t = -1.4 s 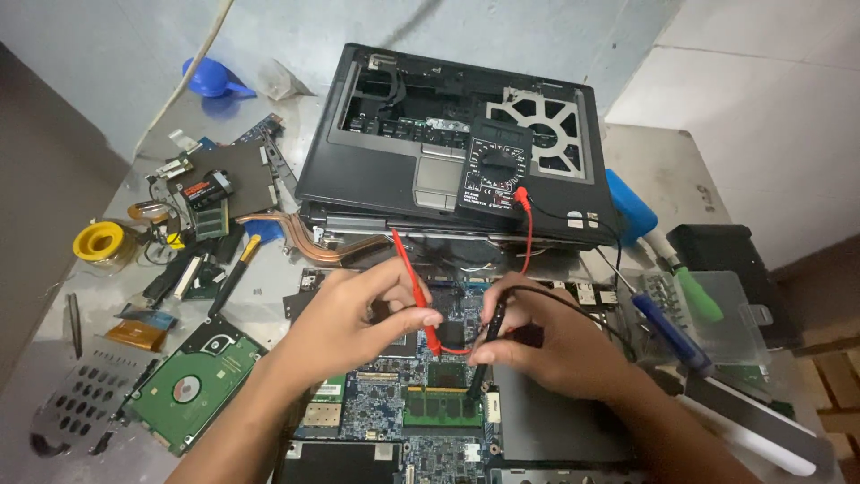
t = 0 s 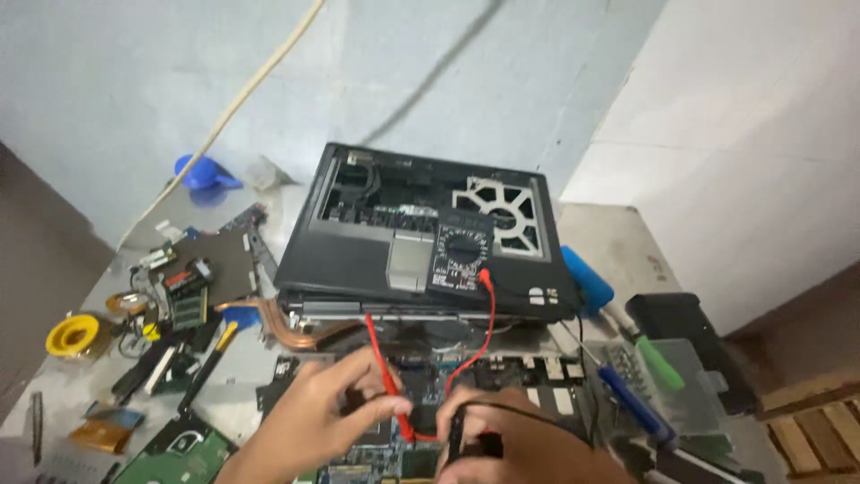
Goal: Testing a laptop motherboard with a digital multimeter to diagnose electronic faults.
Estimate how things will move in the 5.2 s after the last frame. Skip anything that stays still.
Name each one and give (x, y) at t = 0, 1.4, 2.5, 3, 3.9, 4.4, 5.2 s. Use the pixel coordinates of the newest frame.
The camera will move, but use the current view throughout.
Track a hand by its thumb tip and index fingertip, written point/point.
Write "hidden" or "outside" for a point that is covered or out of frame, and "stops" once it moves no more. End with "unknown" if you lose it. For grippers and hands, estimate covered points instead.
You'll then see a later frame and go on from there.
black multimeter probe: (454, 446) (468, 428) (458, 466) (464, 459) (448, 479) (453, 474) (466, 451)
right hand: outside (458, 431)/(458, 432) (461, 445)/(473, 432) (463, 457)/(473, 444) (455, 459)/(465, 451) (460, 460)/(467, 452) (464, 453)/(453, 452)

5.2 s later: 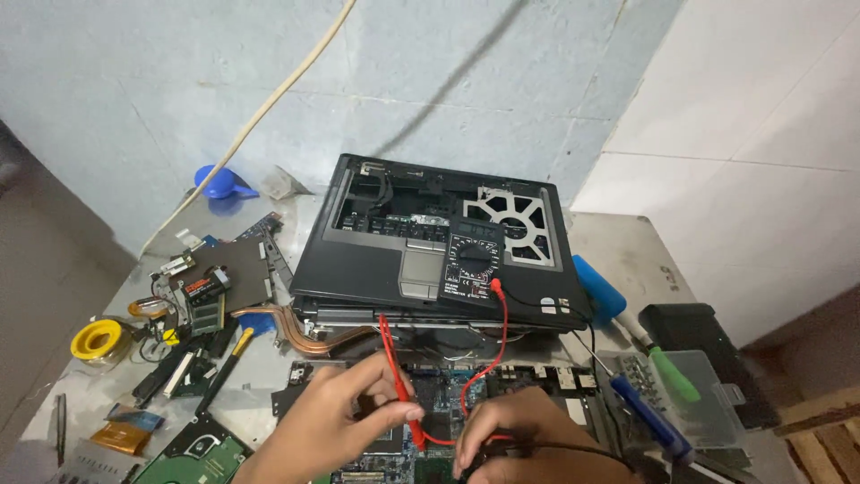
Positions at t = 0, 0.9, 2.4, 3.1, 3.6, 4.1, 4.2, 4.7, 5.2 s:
red multimeter probe: (410, 415) (410, 415) (388, 413) (397, 412) (407, 413) stops
black multimeter probe: (474, 465) (481, 470) (475, 406) (464, 416) stops
left hand: (421, 409)/(405, 408) (420, 408)/(404, 406) (402, 391)/(381, 401) (409, 397)/(382, 404) (417, 408)/(399, 404) stops
right hand: (473, 468)/(461, 465) (463, 476)/outside (479, 389)/(483, 399) (462, 402)/(469, 406) (462, 402)/(466, 411) stops

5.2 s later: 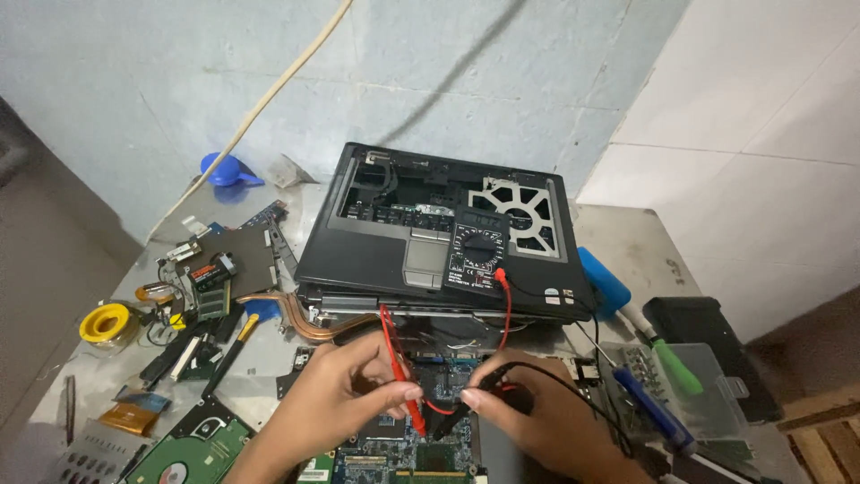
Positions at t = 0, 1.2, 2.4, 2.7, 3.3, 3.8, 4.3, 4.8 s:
red multimeter probe: (408, 398) (410, 401) (407, 396) (407, 390) (410, 395) (411, 392) (413, 394) (396, 380)
left hand: (420, 392)/(400, 389) (421, 392)/(400, 394) (419, 387)/(398, 388) (418, 385)/(398, 384) (421, 386)/(401, 384) (420, 383)/(399, 382) (413, 373)/(411, 387) (397, 354)/(395, 386)

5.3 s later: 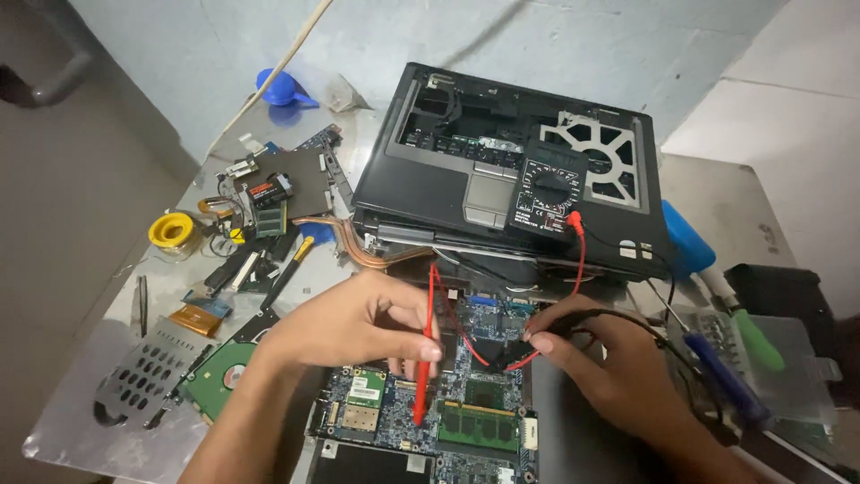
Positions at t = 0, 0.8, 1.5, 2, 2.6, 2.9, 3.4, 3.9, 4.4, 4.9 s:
red multimeter probe: (423, 372) (415, 351) (414, 352) (416, 353) (416, 353) (416, 354) (415, 352) (412, 352) (414, 361) (400, 345)
black multimeter probe: (531, 344) (506, 416) (504, 423) (511, 420) (518, 417) (516, 417) (520, 417) (519, 416) (515, 415) (509, 360)
left hand: (438, 358)/(431, 359) (432, 332)/(424, 342) (433, 336)/(422, 343) (435, 335)/(423, 342) (435, 336)/(423, 343) (435, 336)/(425, 343) (433, 335)/(423, 341) (430, 339)/(425, 341) (433, 345)/(413, 346) (425, 328)/(394, 330)
right hand: (538, 334)/(532, 341) (503, 411)/(508, 409) (502, 420)/(506, 416) (503, 425)/(510, 416) (507, 422)/(515, 416) (506, 427)/(514, 413) (510, 423)/(518, 419) (511, 420)/(514, 416) (507, 420)/(515, 408) (507, 372)/(517, 362)

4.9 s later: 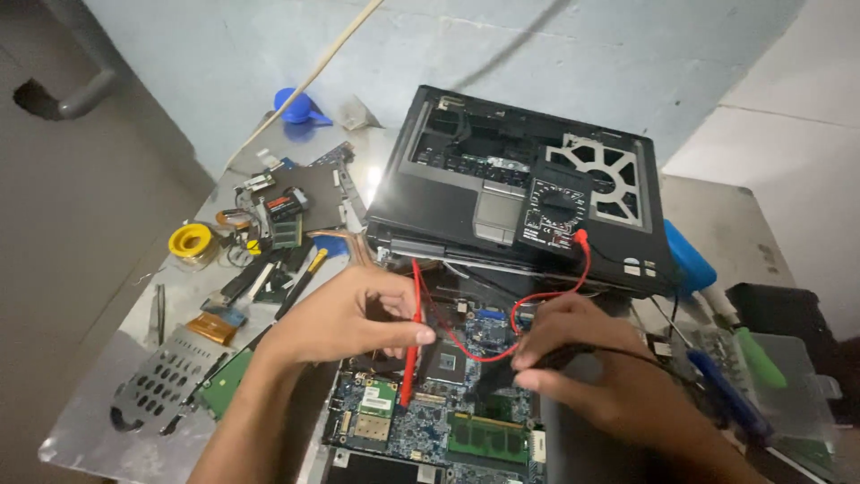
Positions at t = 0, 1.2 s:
black multimeter probe: (517, 372) (470, 377)
right hand: (515, 383)/(525, 374) (472, 372)/(476, 371)

